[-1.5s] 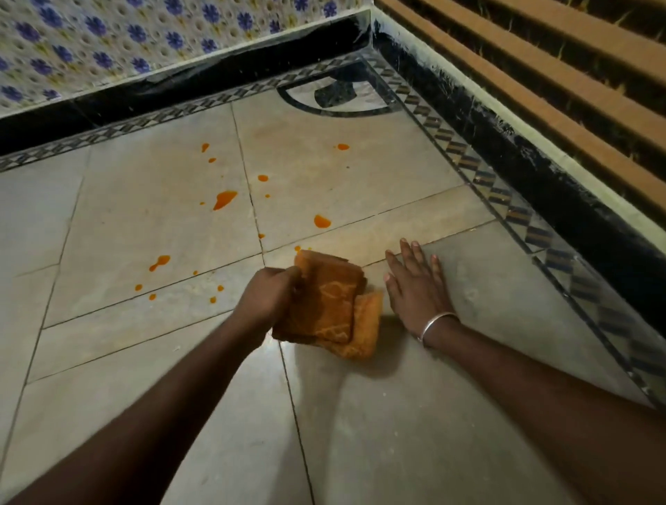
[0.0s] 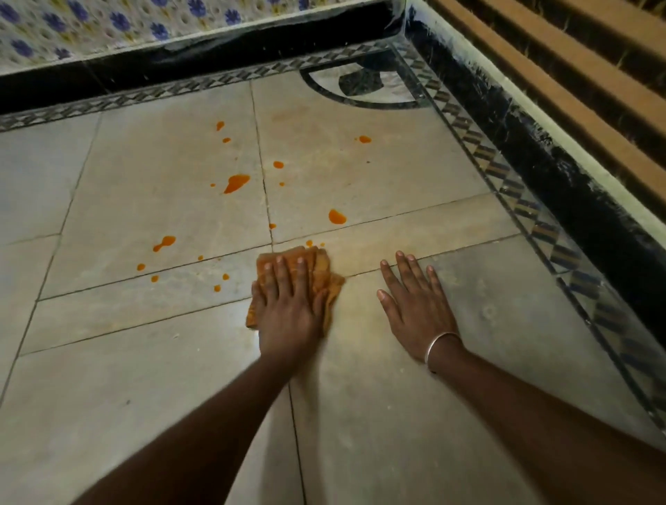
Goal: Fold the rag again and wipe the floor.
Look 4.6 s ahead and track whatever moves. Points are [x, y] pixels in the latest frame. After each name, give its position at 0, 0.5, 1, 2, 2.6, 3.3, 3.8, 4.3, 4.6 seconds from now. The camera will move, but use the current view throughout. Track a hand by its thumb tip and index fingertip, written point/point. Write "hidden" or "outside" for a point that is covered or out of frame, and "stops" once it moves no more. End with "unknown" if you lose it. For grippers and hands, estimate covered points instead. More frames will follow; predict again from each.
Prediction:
orange patterned rag: [296, 283] [326, 256] [307, 244] [298, 285] [228, 286] [198, 290] [190, 309] [156, 299] [133, 272]
left hand: [320, 290]/[296, 258] [303, 224]/[318, 240] [331, 254]/[326, 225] [304, 269]/[299, 294] [254, 283]/[237, 254] [222, 286]/[195, 267] [214, 311]/[188, 290] [54, 284]/[66, 294] [163, 274]/[148, 251]
right hand: [384, 291]/[387, 261] [393, 280]/[389, 258] [364, 274]/[373, 241] [356, 278]/[359, 248] [282, 292]/[282, 260] [283, 293]/[282, 260] [283, 293]/[282, 260] [203, 297]/[204, 261] [209, 307]/[213, 272]

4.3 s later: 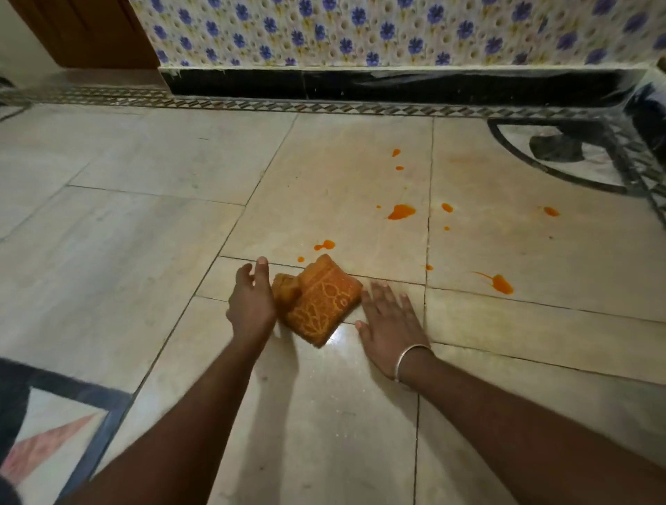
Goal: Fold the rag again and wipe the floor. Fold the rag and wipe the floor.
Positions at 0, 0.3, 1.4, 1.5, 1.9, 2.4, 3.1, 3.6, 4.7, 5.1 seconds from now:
orange patterned rag: [316, 299] [300, 265] [307, 274] [322, 237] [433, 163] [408, 192] [390, 200] [381, 227] [442, 192] [495, 210]
left hand: [258, 258]/[253, 265] [323, 276]/[315, 250] [277, 238]/[297, 251] [294, 209]/[322, 221] [388, 130]/[432, 147] [417, 147]/[404, 180] [391, 153]/[396, 164] [388, 206]/[382, 214] [441, 169]/[435, 142] [489, 197]/[483, 186]
right hand: [358, 316]/[366, 281] [355, 325]/[365, 292] [358, 256]/[360, 267] [371, 214]/[371, 233] [445, 186]/[451, 87] [427, 103]/[425, 100] [399, 113]/[385, 115] [416, 183]/[405, 162] [451, 173]/[452, 137] [515, 200]/[522, 190]

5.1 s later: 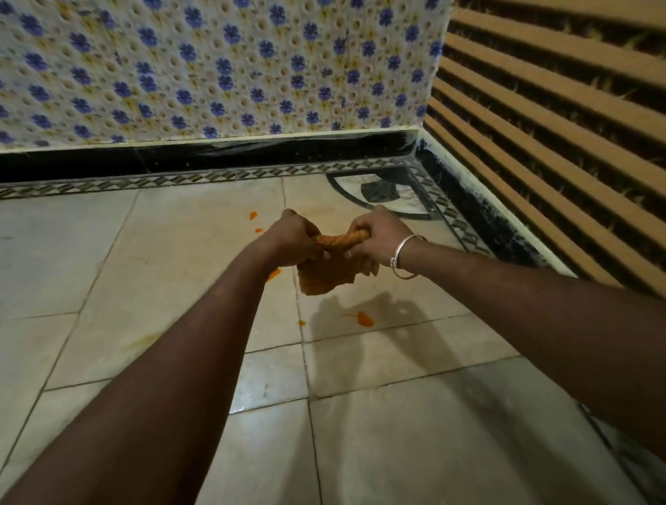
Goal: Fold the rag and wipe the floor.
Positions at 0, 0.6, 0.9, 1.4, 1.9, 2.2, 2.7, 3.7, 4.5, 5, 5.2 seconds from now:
orange patterned rag: [333, 264] [365, 317] [360, 312] [348, 325] [332, 341] [293, 320] [327, 374] [359, 272] [193, 336] [132, 347] [176, 329]
left hand: [325, 255]/[320, 246] [348, 312]/[342, 305] [393, 321]/[388, 297] [385, 330]/[367, 302] [366, 342]/[346, 316] [321, 318]/[304, 293] [379, 395]/[337, 337] [342, 229]/[343, 244] [166, 316]/[147, 305] [168, 337]/[141, 322] [217, 322]/[193, 303]
right hand: [344, 255]/[347, 245] [393, 307]/[395, 289] [395, 311]/[399, 291] [394, 318]/[403, 294] [394, 319]/[402, 296] [393, 318]/[402, 294] [391, 317]/[399, 296] [368, 269]/[367, 263] [222, 334]/[217, 310] [225, 346]/[225, 315] [226, 343]/[225, 312]

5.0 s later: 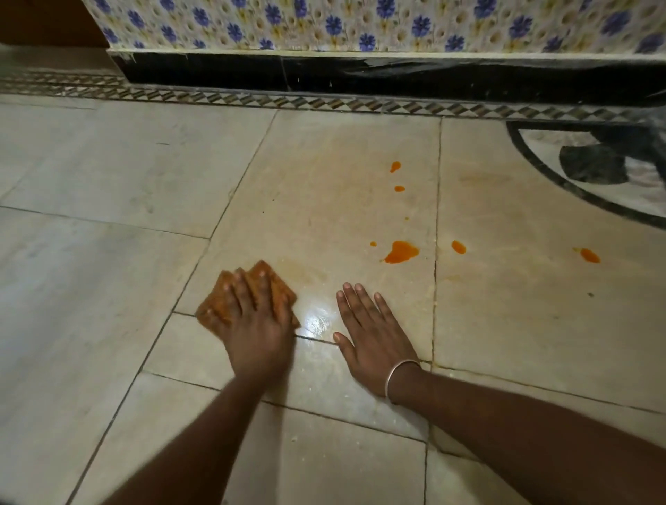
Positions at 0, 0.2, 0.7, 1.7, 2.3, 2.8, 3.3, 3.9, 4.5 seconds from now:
orange patterned rag: [248, 300] [291, 294] [280, 294] [196, 321] [323, 208] [353, 179] [345, 197] [330, 187] [339, 157]
left hand: [282, 300]/[259, 273] [335, 301]/[313, 268] [325, 292]/[295, 264] [226, 316]/[209, 307] [271, 143]/[332, 157] [307, 120]/[341, 123] [324, 132]/[322, 135] [291, 66]/[289, 68] [292, 36]/[283, 47]
right hand: [338, 332]/[344, 293] [340, 329]/[345, 290] [339, 332]/[344, 292] [306, 307]/[312, 271] [333, 177]/[341, 169] [362, 117]/[383, 112] [375, 148]/[360, 128] [332, 79]/[305, 46] [338, 89]/[283, 28]

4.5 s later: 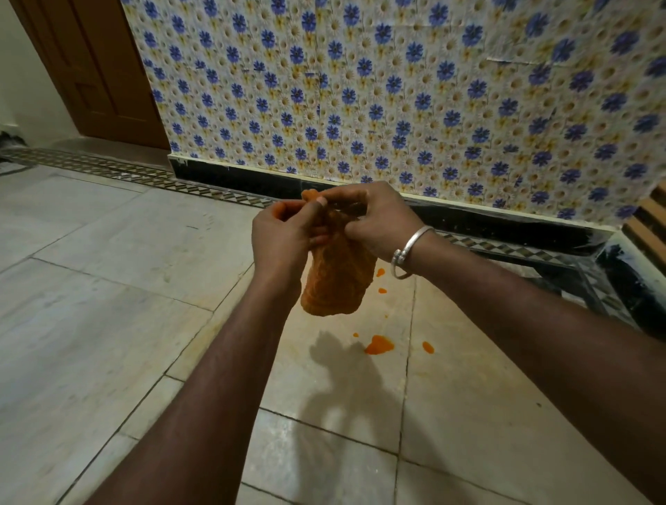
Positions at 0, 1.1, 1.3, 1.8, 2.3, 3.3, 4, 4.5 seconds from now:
orange patterned rag: [337, 266] [337, 296] [351, 294] [400, 276] [480, 247] [559, 370] [536, 359] [536, 349]
left hand: [319, 197]/[312, 198] [334, 262]/[285, 230] [346, 289]/[328, 236] [382, 245]/[377, 246] [459, 205]/[443, 208] [549, 315]/[523, 304] [554, 363]/[543, 335] [561, 360]/[544, 328]
right hand: [342, 227]/[314, 192] [349, 255]/[344, 250] [356, 278]/[353, 250] [413, 244]/[413, 249] [509, 207]/[511, 211] [602, 344]/[602, 355] [582, 415]/[608, 400] [588, 416]/[608, 401]

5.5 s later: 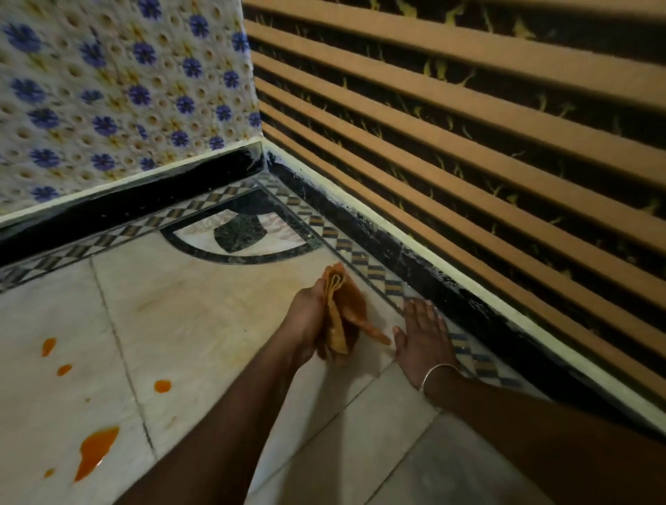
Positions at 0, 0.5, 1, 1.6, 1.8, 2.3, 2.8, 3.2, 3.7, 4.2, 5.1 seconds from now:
orange patterned rag: [344, 312] [365, 318] [343, 323] [329, 325] [340, 298] [318, 350] [190, 380] [177, 348] [188, 357] [177, 401] [76, 469]
left hand: [324, 276]/[346, 299] [396, 327]/[392, 296] [387, 332]/[366, 300] [370, 331]/[352, 302] [362, 309]/[358, 280] [295, 311]/[306, 320] [94, 353]/[78, 359] [211, 341]/[191, 311] [224, 353]/[204, 319] [218, 408]/[193, 360] [145, 432]/[131, 396]
right hand: [398, 326]/[413, 297] [414, 346]/[427, 319] [411, 344]/[423, 315] [411, 343]/[421, 317] [409, 342]/[420, 314] [350, 320]/[356, 293] [242, 362]/[243, 325] [233, 371]/[237, 335] [235, 370]/[239, 335] [234, 367]/[235, 332] [155, 404]/[154, 366]

